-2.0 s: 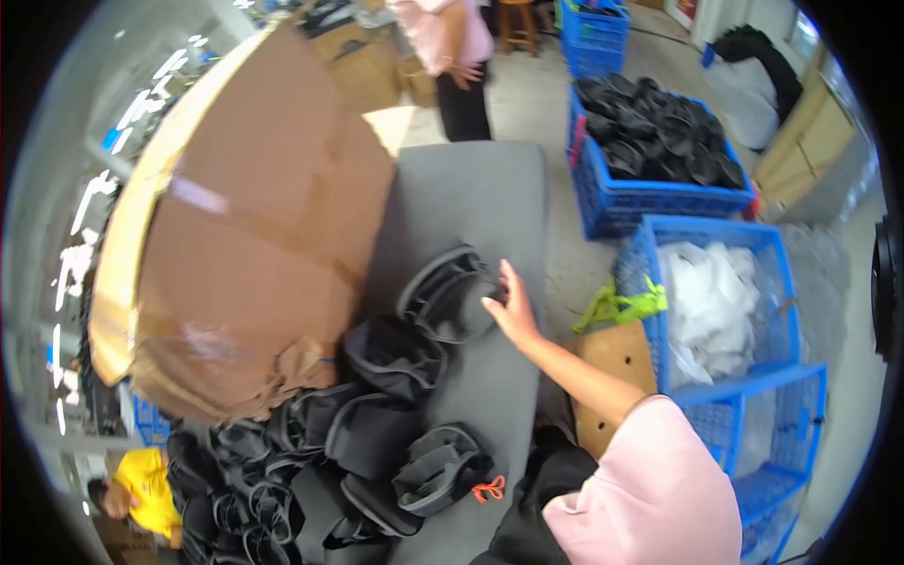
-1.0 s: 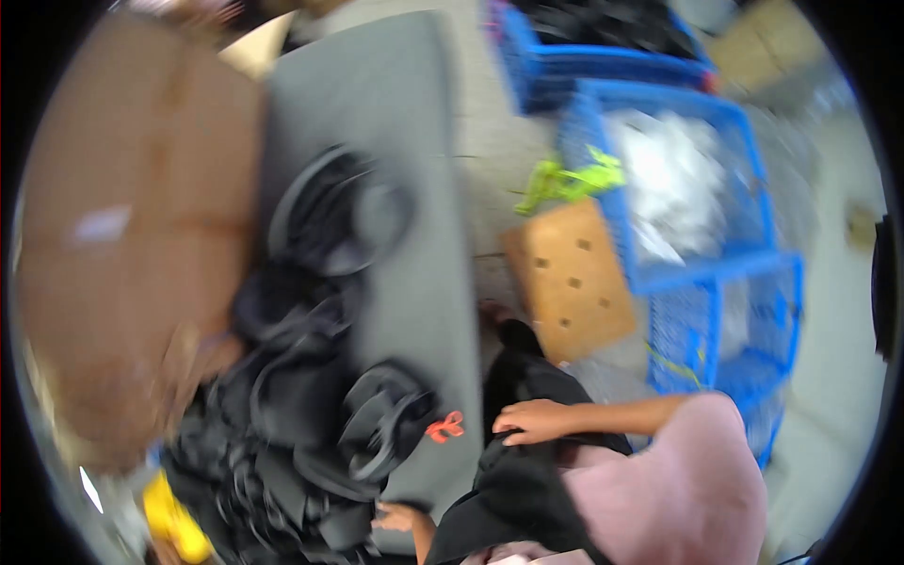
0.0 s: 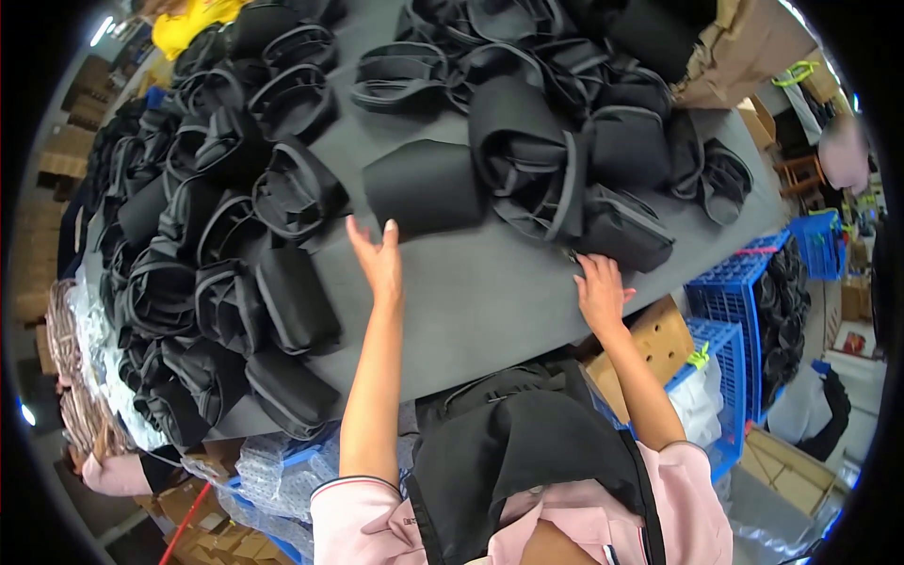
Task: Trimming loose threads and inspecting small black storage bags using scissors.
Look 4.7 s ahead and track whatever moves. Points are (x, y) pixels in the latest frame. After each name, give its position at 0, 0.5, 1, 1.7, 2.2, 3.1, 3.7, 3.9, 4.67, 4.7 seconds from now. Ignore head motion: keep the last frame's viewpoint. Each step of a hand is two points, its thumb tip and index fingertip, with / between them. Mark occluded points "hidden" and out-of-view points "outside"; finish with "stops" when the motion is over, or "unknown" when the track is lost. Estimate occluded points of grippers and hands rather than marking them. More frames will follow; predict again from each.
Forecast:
thread snips with orange cord: (576, 263) (571, 282) (503, 253) (456, 265) (447, 286) (445, 195) (492, 256) (484, 240) (481, 252) (483, 250)
black zippered storage bag: (422, 188) (422, 188) (422, 188) (422, 188) (422, 188) (435, 213) (407, 270) (404, 275) (409, 284) (408, 284)
black zippered storage bag: (292, 393) (292, 393) (292, 393) (257, 400) (265, 385) stops
left hand: (393, 224)/(356, 216) (353, 207)/(375, 211) (346, 370)/(292, 361) (289, 398)/(249, 405) (281, 342)/(252, 380) (388, 224)/(395, 226) (413, 330)/(417, 311) (411, 341)/(418, 322) (483, 314)/(444, 284) (482, 314)/(443, 284)
right hand: (581, 281)/(584, 258) (570, 278)/(567, 276) (480, 243)/(476, 244) (435, 270)/(431, 274) (428, 294)/(429, 299) (438, 190)/(431, 171) (468, 255)/(477, 264) (453, 242)/(465, 237) (451, 266)/(460, 269) (453, 266)/(462, 269)

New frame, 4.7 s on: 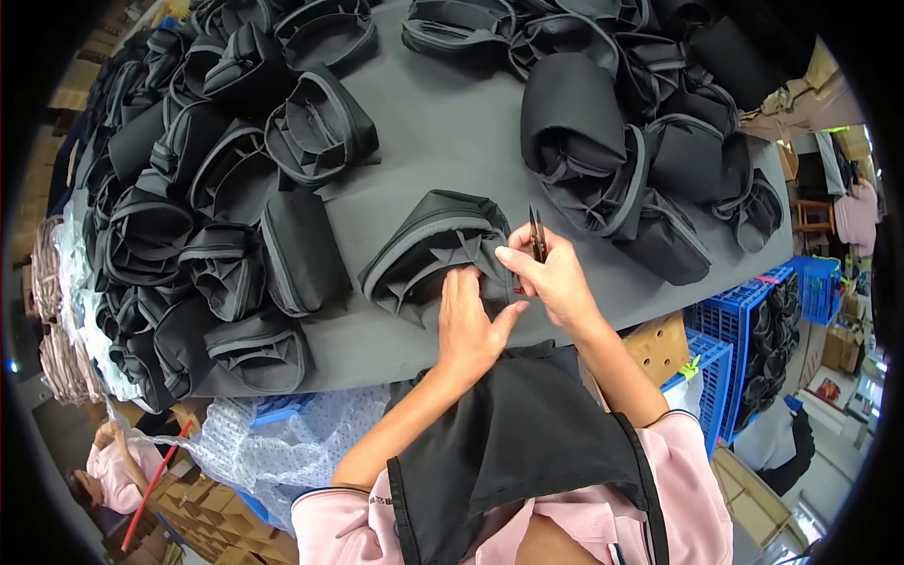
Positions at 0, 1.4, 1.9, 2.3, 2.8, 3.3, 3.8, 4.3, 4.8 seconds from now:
thread snips with orange cord: (538, 237) (528, 271) (527, 271) (524, 271) (524, 273) (531, 267) (518, 289) (519, 269) (513, 269)
black zippered storage bag: (438, 256) (431, 259) (432, 261) (431, 262) (434, 263) (432, 255) (436, 250) (437, 250) (451, 272)
left hand: (523, 306)/(486, 266) (494, 284)/(469, 287) (500, 288)/(471, 290) (500, 290)/(471, 292) (500, 293)/(475, 293) (491, 261)/(471, 276) (497, 253)/(480, 261) (491, 306)/(480, 248) (486, 306)/(471, 293)
right hand: (505, 250)/(512, 253) (529, 286)/(537, 265) (537, 285)/(538, 263) (536, 282)/(537, 263) (538, 281)/(537, 264) (531, 275)/(534, 266) (529, 298)/(532, 284) (499, 274)/(496, 258) (508, 289)/(508, 274)

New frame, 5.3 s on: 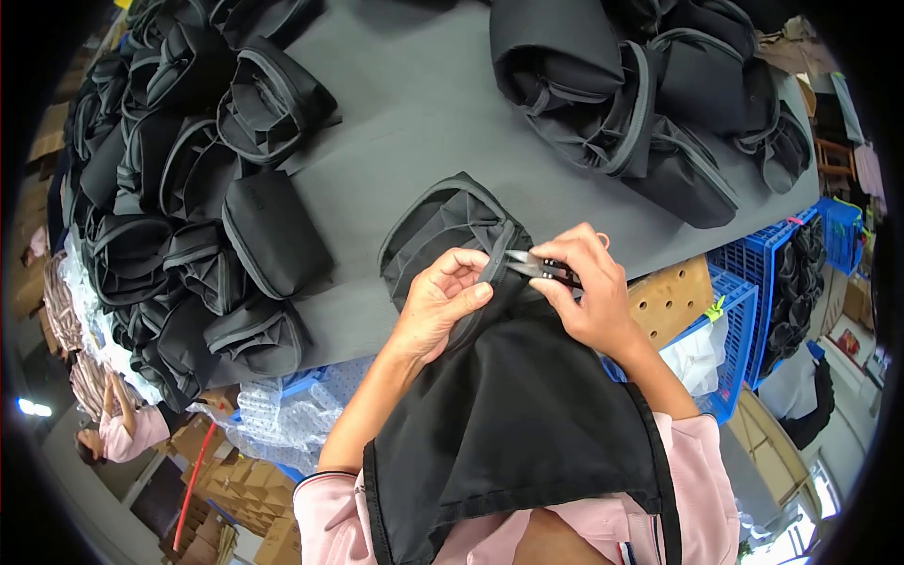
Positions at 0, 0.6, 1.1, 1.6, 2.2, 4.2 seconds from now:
thread snips with orange cord: (542, 268) (543, 278) (538, 276) (524, 270) (523, 267) (509, 247)
black zippered storage bag: (452, 247) (464, 253) (446, 268) (448, 267) (438, 267) (411, 251)
left hand: (493, 290)/(491, 265) (491, 317)/(491, 295) (477, 297)/(491, 275) (463, 300)/(479, 294) (450, 279)/(473, 261) (459, 208)/(440, 213)
right hand: (537, 278)/(543, 250) (528, 286)/(531, 261) (531, 290)/(531, 268) (518, 283)/(515, 263) (524, 274)/(520, 257) (502, 253)/(508, 233)

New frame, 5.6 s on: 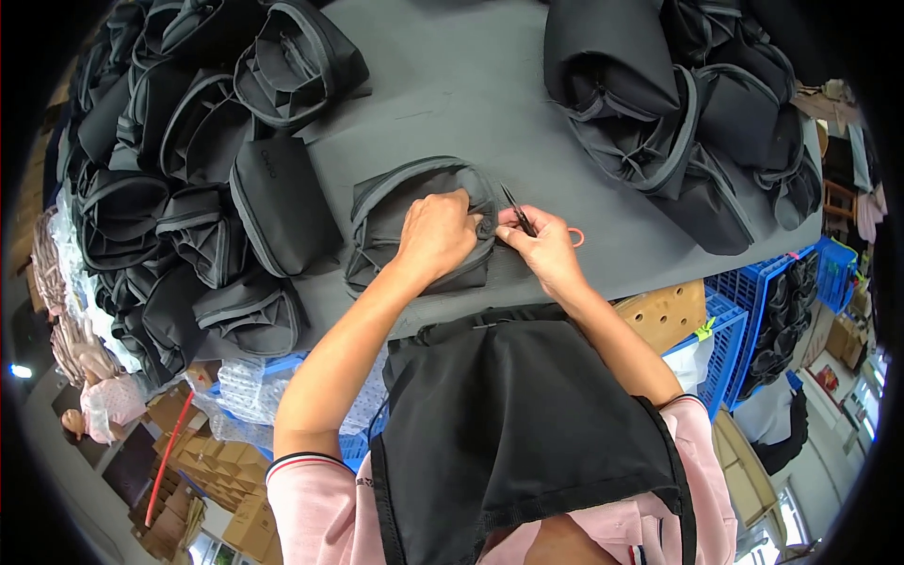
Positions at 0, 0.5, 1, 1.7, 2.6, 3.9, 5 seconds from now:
thread snips with orange cord: (520, 216) (516, 240) (509, 241) (505, 200) (537, 231) (536, 266) (524, 264)
black zippered storage bag: (421, 226) (425, 228) (426, 228) (429, 234) (430, 237) (440, 243) (444, 240)
left hand: (475, 219)/(456, 219) (476, 219)/(457, 221) (475, 219)/(457, 220) (484, 243)/(467, 233) (490, 251)/(485, 223) (465, 214)/(475, 213) (462, 207)/(474, 202)
right hand: (499, 229)/(497, 221) (522, 253)/(523, 232) (519, 252)/(516, 233) (477, 219)/(496, 197) (532, 242)/(537, 214) (530, 275)/(534, 250) (521, 271)/(523, 252)

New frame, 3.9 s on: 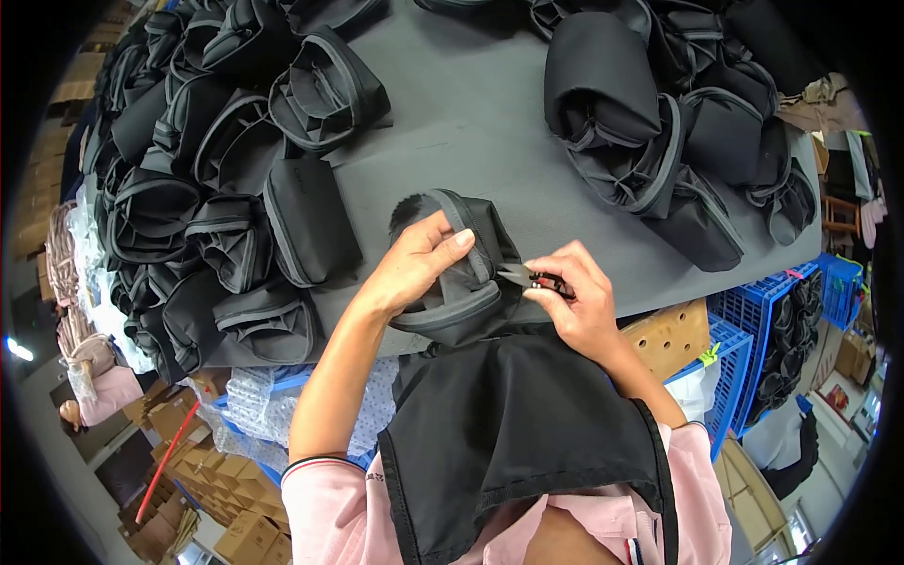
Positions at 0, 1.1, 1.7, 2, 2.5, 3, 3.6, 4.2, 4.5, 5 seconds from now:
thread snips with orange cord: (537, 280) (526, 277) (573, 282) (591, 262) (668, 170) (635, 211) (522, 247) (518, 251) (511, 249) (514, 281)
black zippered storage bag: (452, 266) (457, 263) (443, 189) (133, 91) (135, 82) stops
black zippered storage bag: (600, 79) (600, 79) (600, 79) (600, 79) (603, 78) (449, 125) (427, 263) (417, 267) (414, 273) (409, 267)
left hand: (475, 232)/(484, 233) (472, 226)/(483, 224) (324, 177)/(324, 178) (99, 173)/(120, 164) (592, 137)/(543, 73) (405, 156)/(422, 148) (409, 322)/(410, 317) (471, 272)/(460, 270) (480, 283)/(456, 301) (471, 279)/(465, 274)
right hand: (531, 289)/(535, 265) (523, 284)/(525, 267) (546, 291)/(551, 260) (561, 252)/(553, 250) (647, 158)/(643, 147) (606, 202)/(601, 189) (485, 272)/(509, 248) (488, 264)/(495, 265) (482, 267)/(487, 266) (503, 289)/(510, 269)

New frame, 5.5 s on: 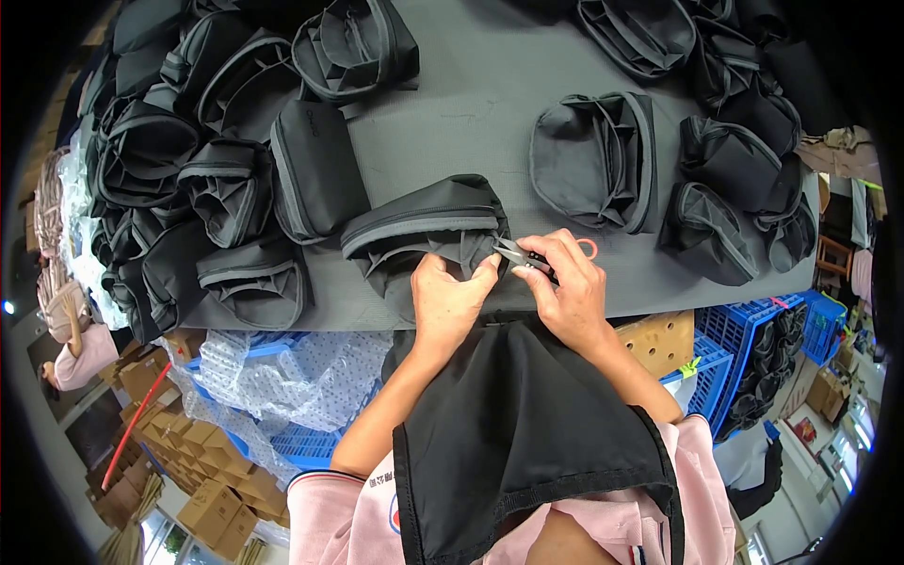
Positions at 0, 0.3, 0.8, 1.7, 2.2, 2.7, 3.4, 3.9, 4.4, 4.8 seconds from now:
thread snips with orange cord: (525, 257) (519, 258) (530, 259) (527, 278) (531, 277) (507, 267) (564, 289) (543, 293) (555, 287) (545, 279)
black zippered storage bag: (427, 239) (426, 239) (427, 241) (437, 229) (435, 228) (427, 245) (461, 245) (461, 246) (473, 262) (469, 259)
left hand: (489, 260)/(479, 254) (490, 260)/(482, 255) (493, 260)/(481, 258) (494, 233)/(489, 242) (493, 232)/(487, 239) (475, 298)/(460, 261) (513, 301)/(511, 276) (516, 306)/(511, 281) (513, 283)/(507, 294) (503, 286)/(469, 302)
right hand: (520, 267)/(527, 245) (526, 268)/(528, 246) (530, 267)/(532, 249) (526, 288)/(528, 267) (528, 285)/(529, 266) (498, 270)/(491, 255) (552, 295)/(562, 268) (549, 297)/(552, 280) (549, 295)/(552, 276) (536, 289)/(539, 270)

